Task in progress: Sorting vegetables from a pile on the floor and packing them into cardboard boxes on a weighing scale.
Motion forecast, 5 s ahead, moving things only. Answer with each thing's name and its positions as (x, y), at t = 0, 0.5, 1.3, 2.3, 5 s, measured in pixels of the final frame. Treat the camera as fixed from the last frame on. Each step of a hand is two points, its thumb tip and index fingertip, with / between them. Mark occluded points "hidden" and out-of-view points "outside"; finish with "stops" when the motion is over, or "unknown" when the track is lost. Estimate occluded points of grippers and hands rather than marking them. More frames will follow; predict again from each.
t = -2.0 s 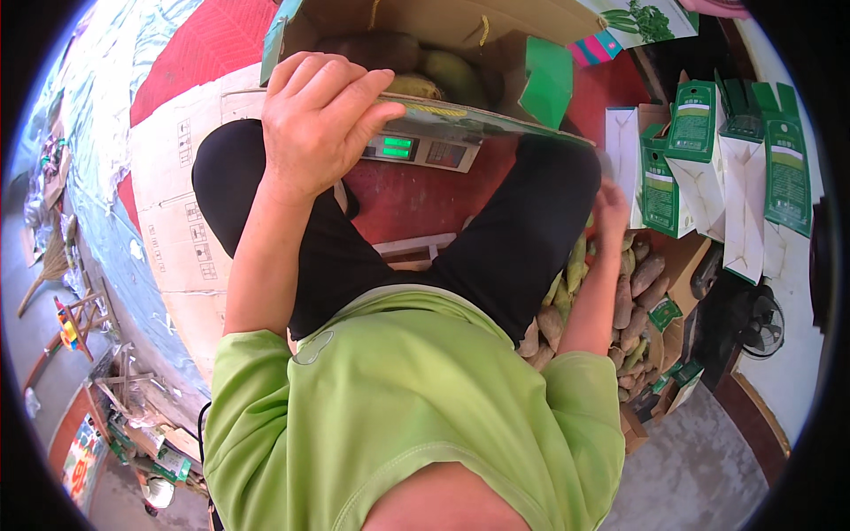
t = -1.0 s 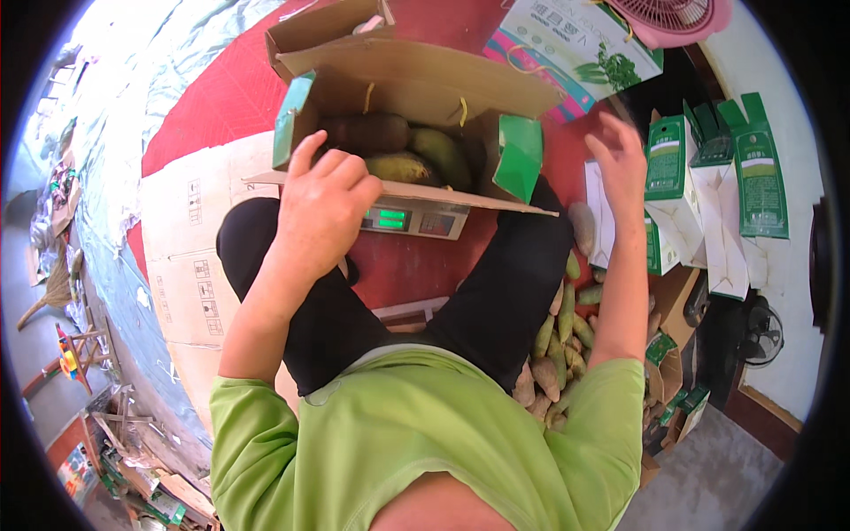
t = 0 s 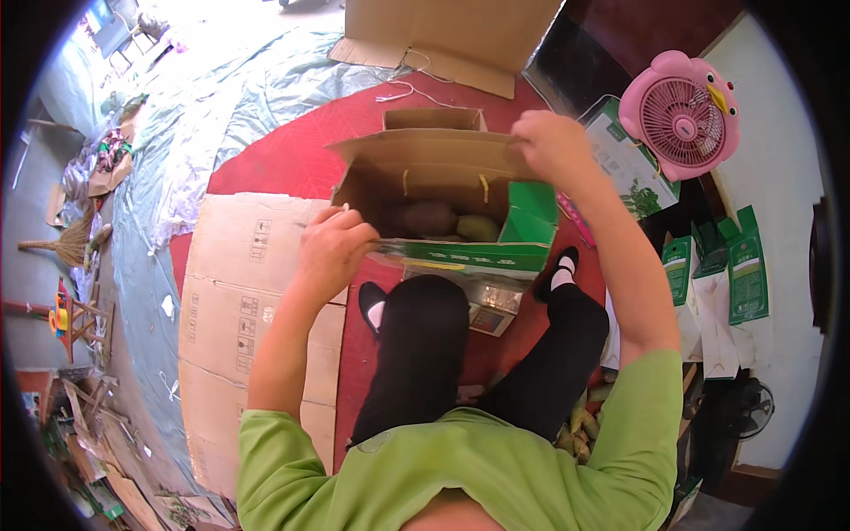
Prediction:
green and white cardboard gift box: (445, 206) (262, 269) (259, 384) hidden hidden
green and white cardboard gift box: (749, 289) (749, 289) (749, 289) (752, 299) (537, 216)
left hand: (368, 242)/(366, 240) (214, 335)/(214, 334) (209, 379)/(210, 366) (532, 310)/(545, 307) (504, 289)/(508, 270)
right hand: (520, 144)/(521, 142) (309, 222)/(312, 214) (306, 260)/(309, 254) (727, 314)/(737, 327) (637, 239)/(644, 219)

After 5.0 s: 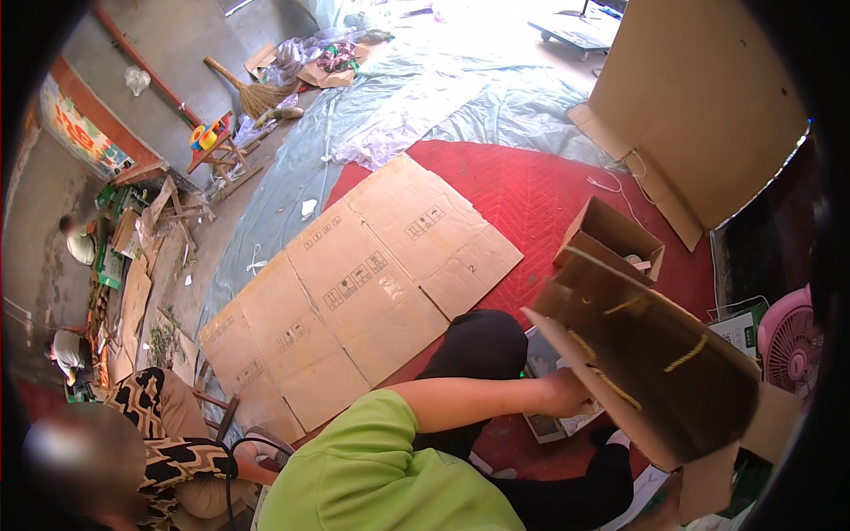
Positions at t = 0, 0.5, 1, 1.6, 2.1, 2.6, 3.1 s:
green and white cardboard gift box: (657, 372) (615, 336) (621, 334) (628, 353) (661, 358) (623, 367) (628, 379)
left hand: (592, 409)/(607, 397) (581, 412)/(596, 398) (576, 421)/(587, 409) (584, 417)/(596, 408) (609, 378)/(638, 365) (603, 351)/(621, 350) (599, 362)/(609, 363)
right hand: (710, 447)/(728, 433) (678, 423)/(690, 408) (665, 428)/(688, 416) (650, 450)/(661, 435) (652, 463)/(647, 462) (560, 519)/(558, 519) (568, 517)/(571, 515)

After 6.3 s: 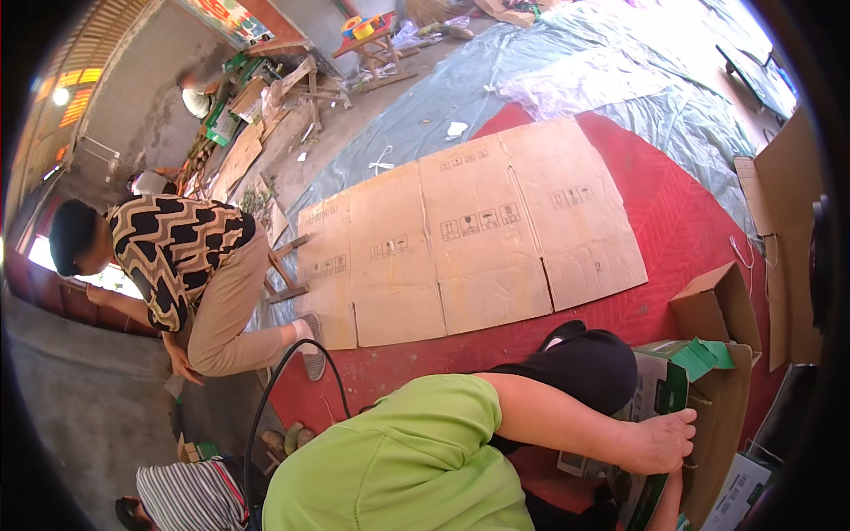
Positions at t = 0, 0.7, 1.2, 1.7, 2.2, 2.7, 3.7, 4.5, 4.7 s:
green and white cardboard gift box: (684, 425) (693, 425) (689, 425) (694, 445) (699, 455) (681, 471) (668, 483) (677, 471) (680, 471)
brownish-purple radish: hidden hidden hidden hidden hidden outside hidden outside (668, 426)
left hand: (663, 465)/(660, 463) (667, 462)/(664, 463) (660, 455)/(660, 456) (661, 453)/(665, 457) (670, 449)/(674, 453) (664, 445)/(666, 449) (653, 460)/(657, 465) (644, 466)/(648, 473) (642, 470)/(645, 475)
right hand: (661, 438)/(664, 424) (661, 436)/(664, 422) (727, 481)/(747, 457) outside (507, 517)/(515, 518) (514, 495)/(521, 495) outside unknown

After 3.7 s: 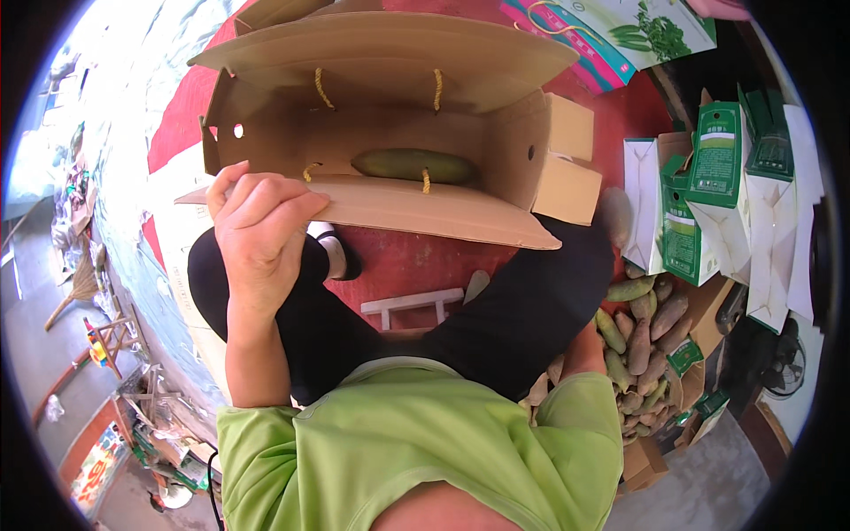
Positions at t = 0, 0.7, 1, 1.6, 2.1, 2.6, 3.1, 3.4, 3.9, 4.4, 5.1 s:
green and white cardboard gift box: (392, 139) (406, 126) (415, 125) (427, 133) (428, 128) (405, 132) (391, 119) (370, 110) (367, 118) (384, 134) (409, 121)
brownish-purple radish: hidden (556, 88) (338, 132) (324, 145) (326, 146) (346, 140) stops
tapered green radish: (586, 300) (586, 300) (586, 300) (586, 300) (586, 300) (586, 300) (586, 300) (586, 300) (582, 288) (612, 267) (703, 189)
left hand: (312, 204)/(315, 200) (317, 222)/(325, 216) (322, 227)/(328, 220) (331, 245)/(336, 236) (332, 246)/(331, 235) (319, 221)/(327, 216) (297, 200)/(287, 174) (235, 190)/(247, 156) (249, 183)/(263, 161) (291, 186)/(286, 172) (327, 195)/(307, 189)
right hand: (570, 270)/(591, 250) (585, 194)/(633, 34) (375, 159)/(332, 98) (351, 152)/(317, 118) (347, 149)/(324, 125) (303, 115)/(326, 104) (622, 225)/(626, 221) (584, 289)/(595, 282) (570, 301)/(599, 288) (571, 299)/(586, 287) (725, 225)/(773, 216)

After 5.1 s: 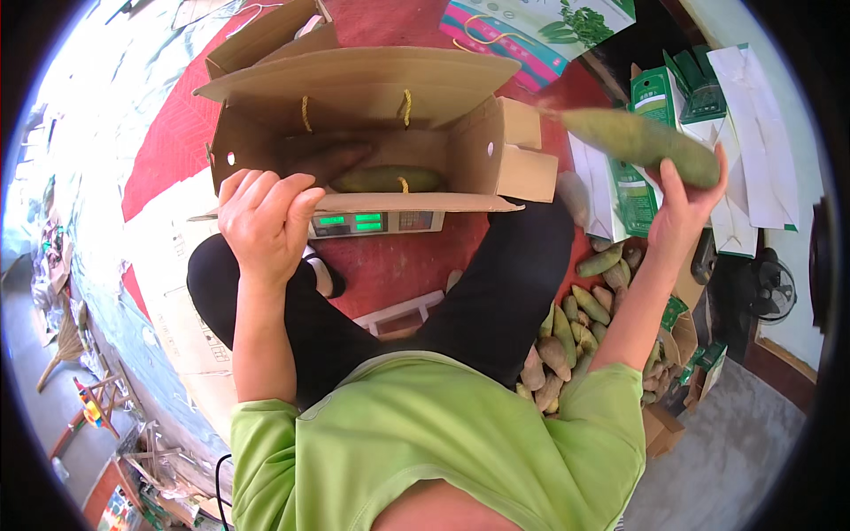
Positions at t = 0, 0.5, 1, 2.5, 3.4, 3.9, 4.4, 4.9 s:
green and white cardboard gift box: (372, 139) (359, 128) (340, 120) (362, 130) (373, 154) (373, 161) (345, 141) (346, 119)
tapered green radish: (640, 143) (430, 138) stops
plump brownish radish: hidden hidden hidden (574, 286) (376, 132) (375, 153) stops
left hand: (324, 186)/(304, 185) (301, 183)/(294, 183) (271, 175)/(278, 167) (258, 408)/(262, 406) (298, 226)/(286, 207) (295, 224)/(289, 209) (282, 211)/(280, 197) (277, 192)/(275, 183)
right hand: (661, 160)/(705, 142) (540, 109)/(552, 98) (553, 292)/(562, 287) (579, 293)/(600, 284) (372, 139)/(353, 95) (385, 162)/(360, 139) (473, 117)/(466, 85) (547, 297)/(553, 289)

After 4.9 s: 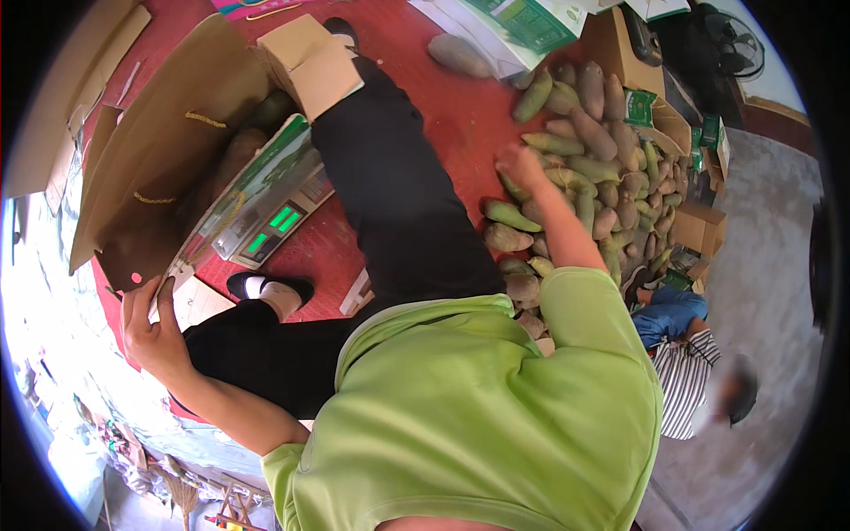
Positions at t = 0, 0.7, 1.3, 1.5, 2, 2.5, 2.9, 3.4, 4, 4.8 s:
green and white cardboard gift box: (206, 159) (209, 170) (231, 157) (237, 152) (244, 142) (229, 147) (215, 159) (209, 153) (211, 155) (212, 170)
oblong brownish radish: hidden (538, 211) (517, 168) (488, 91) (206, 91) (190, 190) stops
left hand: (161, 286)/(155, 281) (164, 286)/(155, 286) (178, 292)/(168, 291) (178, 291)/(169, 291) (181, 289)/(173, 288) (174, 293)/(167, 287) (171, 287)/(160, 285) (165, 280)/(157, 277) (167, 282)/(158, 281) (152, 293)/(154, 290)
right hand: (496, 164)/(497, 154) (546, 232)/(557, 206) (524, 177)/(531, 171) (507, 109)/(510, 91) (196, 116)/(198, 68) (190, 100)/(185, 84) (526, 78)/(525, 64) (591, 150)/(591, 143) (493, 223)/(498, 211) (492, 216)/(487, 202)

